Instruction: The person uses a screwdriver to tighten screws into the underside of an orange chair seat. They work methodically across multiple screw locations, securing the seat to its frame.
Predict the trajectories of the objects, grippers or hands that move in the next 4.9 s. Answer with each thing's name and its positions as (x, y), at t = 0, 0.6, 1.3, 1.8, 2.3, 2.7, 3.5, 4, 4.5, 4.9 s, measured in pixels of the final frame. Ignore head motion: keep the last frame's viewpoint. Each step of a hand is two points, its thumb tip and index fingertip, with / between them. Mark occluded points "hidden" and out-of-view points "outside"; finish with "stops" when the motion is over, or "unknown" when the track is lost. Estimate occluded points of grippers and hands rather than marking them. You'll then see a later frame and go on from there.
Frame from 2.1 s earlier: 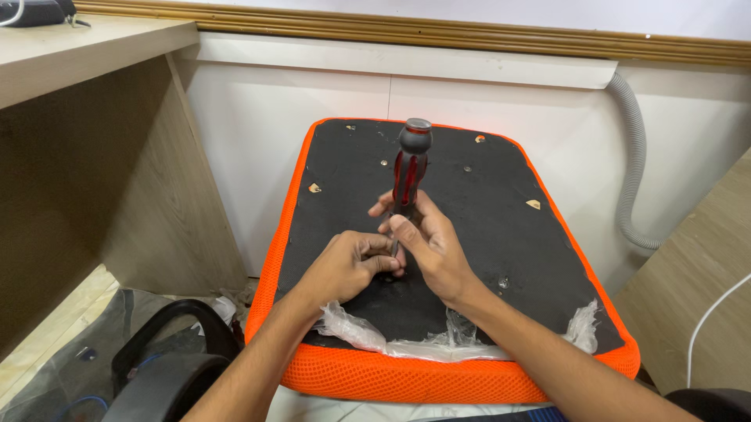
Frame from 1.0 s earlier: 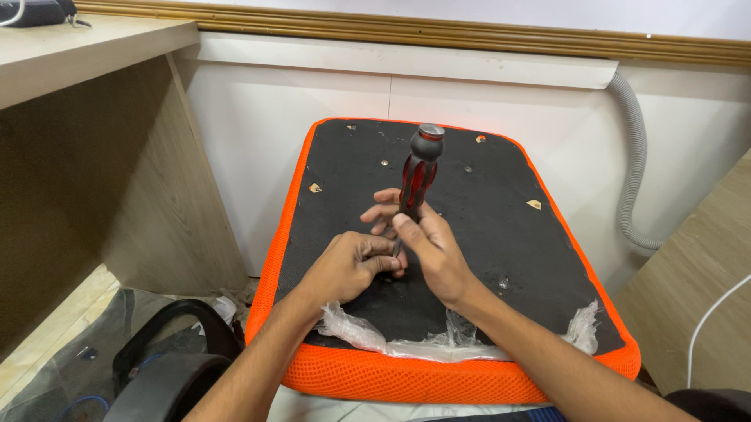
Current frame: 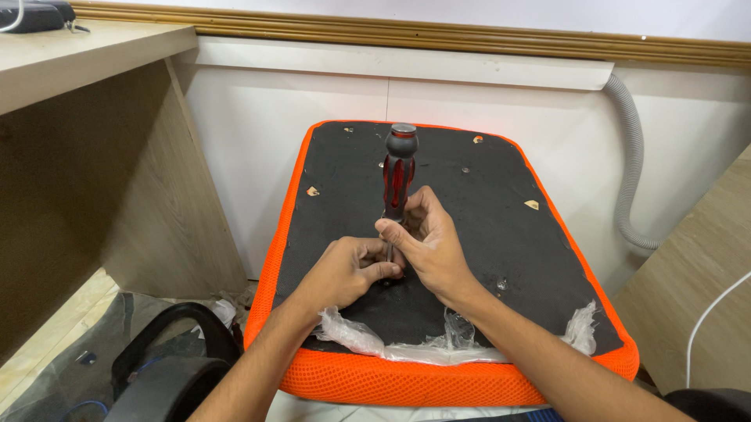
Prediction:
red and black screwdriver: (395, 197) (392, 199) (394, 197) (385, 195) (351, 202) (354, 206) (377, 208) stops
left hand: (394, 270)/(397, 270) (395, 268)/(399, 268) (394, 268)/(398, 268) (387, 265)/(395, 268) (368, 270)/(374, 269) (370, 274)/(367, 267) (379, 273)/(382, 270) (385, 274)/(388, 268) (381, 271)/(388, 274) (380, 271)/(389, 278)
right hand: (379, 221)/(397, 215) (384, 223)/(389, 215) (379, 217)/(392, 207) (381, 216)/(370, 216) (345, 225)/(348, 228) (340, 230)/(359, 224) (359, 226)/(373, 218) (369, 227)/(370, 224) (367, 226)/(368, 214) (373, 223)/(364, 212)

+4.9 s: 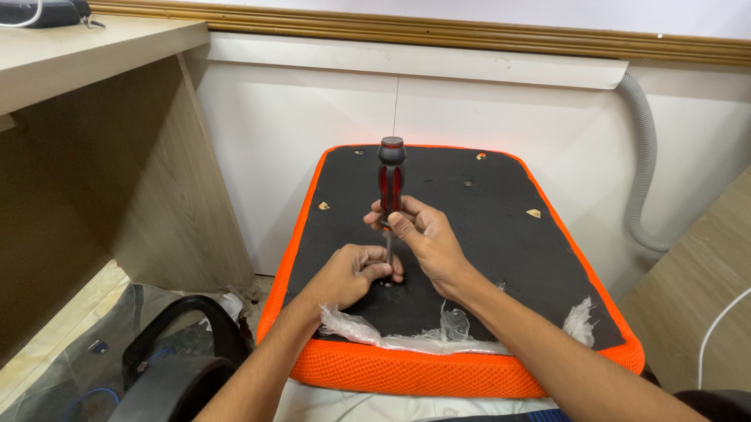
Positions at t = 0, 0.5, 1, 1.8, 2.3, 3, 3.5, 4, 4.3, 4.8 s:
red and black screwdriver: (391, 206) (386, 205) (391, 207) (392, 210) (390, 207) (385, 212) (385, 208) (381, 211) (374, 211) (445, 166)
left hand: (390, 267)/(399, 274) (393, 265)/(400, 268) (393, 267)/(398, 270) (393, 271)/(396, 275) (393, 270)/(397, 272) (389, 274)/(393, 280) (389, 272)/(393, 277) (385, 274)/(390, 279) (387, 274)/(391, 277) (417, 282)/(415, 272)
right hand: (385, 218)/(376, 208) (384, 218)/(376, 203) (391, 217)/(374, 206) (389, 226)/(371, 206) (380, 224)/(378, 207) (382, 229)/(372, 218) (383, 222)/(368, 212) (377, 230)/(367, 218) (372, 229)/(361, 225) (451, 178)/(439, 186)

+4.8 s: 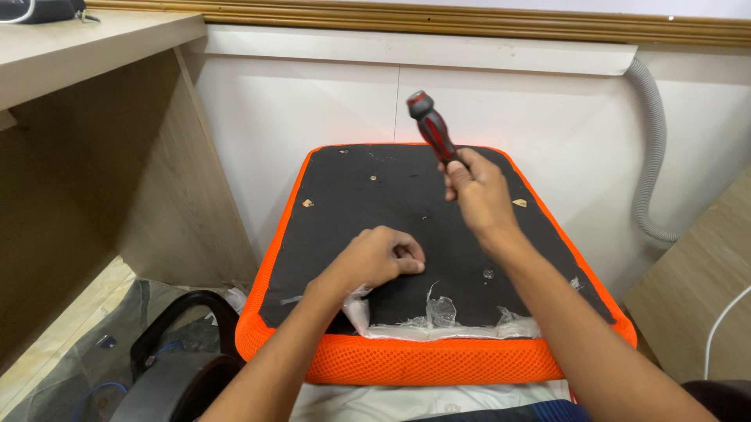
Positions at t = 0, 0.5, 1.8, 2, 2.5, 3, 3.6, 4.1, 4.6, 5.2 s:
red and black screwdriver: (446, 152) (521, 201) (501, 155) (473, 176) (478, 184) (473, 193) (470, 197) (478, 191) (476, 194) (482, 196)
left hand: (419, 270)/(417, 260) (341, 226)/(318, 207) (451, 232)/(444, 227) (478, 268)/(471, 260) (466, 263)/(464, 255) (457, 259)/(464, 250) (465, 280)/(460, 270) (455, 269)/(464, 254) (469, 275)/(457, 267) (470, 278)/(459, 270)
right hand: (453, 164)/(441, 173) (525, 213)/(534, 219) (508, 155)/(486, 163) (466, 186)/(458, 180) (461, 206)/(461, 192) (460, 215)/(457, 204) (458, 219)/(454, 209) (461, 214)/(460, 203) (460, 219)/(458, 207) (466, 187)/(464, 203)

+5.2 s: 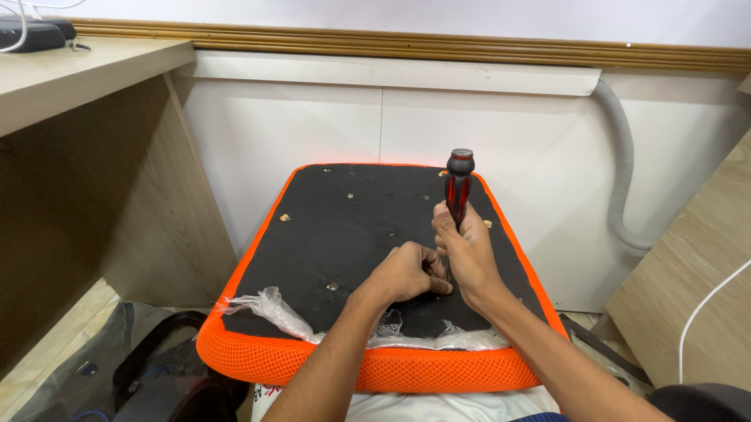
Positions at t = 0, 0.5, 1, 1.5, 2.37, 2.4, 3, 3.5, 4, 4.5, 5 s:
right hand: (439, 207)/(439, 222) (429, 203)/(445, 228) (435, 197)/(437, 200) (431, 198)/(456, 222) (450, 207)/(451, 203) (451, 208)/(451, 206) (440, 209)/(439, 209) (446, 207)/(441, 204) (446, 207)/(433, 211) (450, 206)/(441, 206) (442, 212)/(433, 204)

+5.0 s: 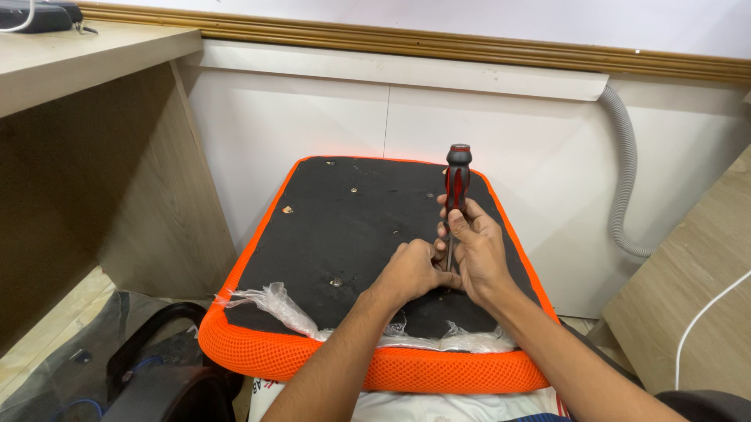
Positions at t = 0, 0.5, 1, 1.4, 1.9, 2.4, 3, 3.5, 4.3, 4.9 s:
left hand: (460, 287)/(442, 281) (457, 286)/(452, 280) (462, 291)/(438, 285) (463, 291)/(438, 284) (458, 287)/(452, 284) (460, 292)/(441, 288) (460, 302)/(448, 288) (462, 296)/(438, 286) (461, 292)/(444, 283) (458, 290)/(448, 287)
right hand: (450, 209)/(441, 201) (445, 211)/(446, 203) (449, 211)/(456, 201) (441, 215)/(455, 197) (463, 206)/(459, 196) (458, 205)/(445, 200) stops

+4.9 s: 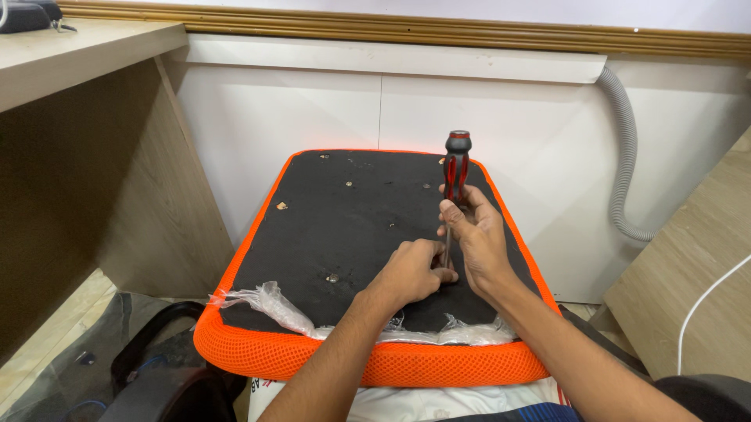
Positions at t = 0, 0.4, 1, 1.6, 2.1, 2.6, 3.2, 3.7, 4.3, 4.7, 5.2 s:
right hand: (441, 204)/(441, 190) (433, 208)/(442, 190) (437, 205)/(436, 197) (444, 202)/(445, 195) (450, 198)/(438, 192) (453, 199)/(440, 192) (451, 201)/(448, 185) (451, 201)/(447, 181) (450, 200)/(460, 185) (463, 196)/(463, 183) (446, 202)/(444, 187)

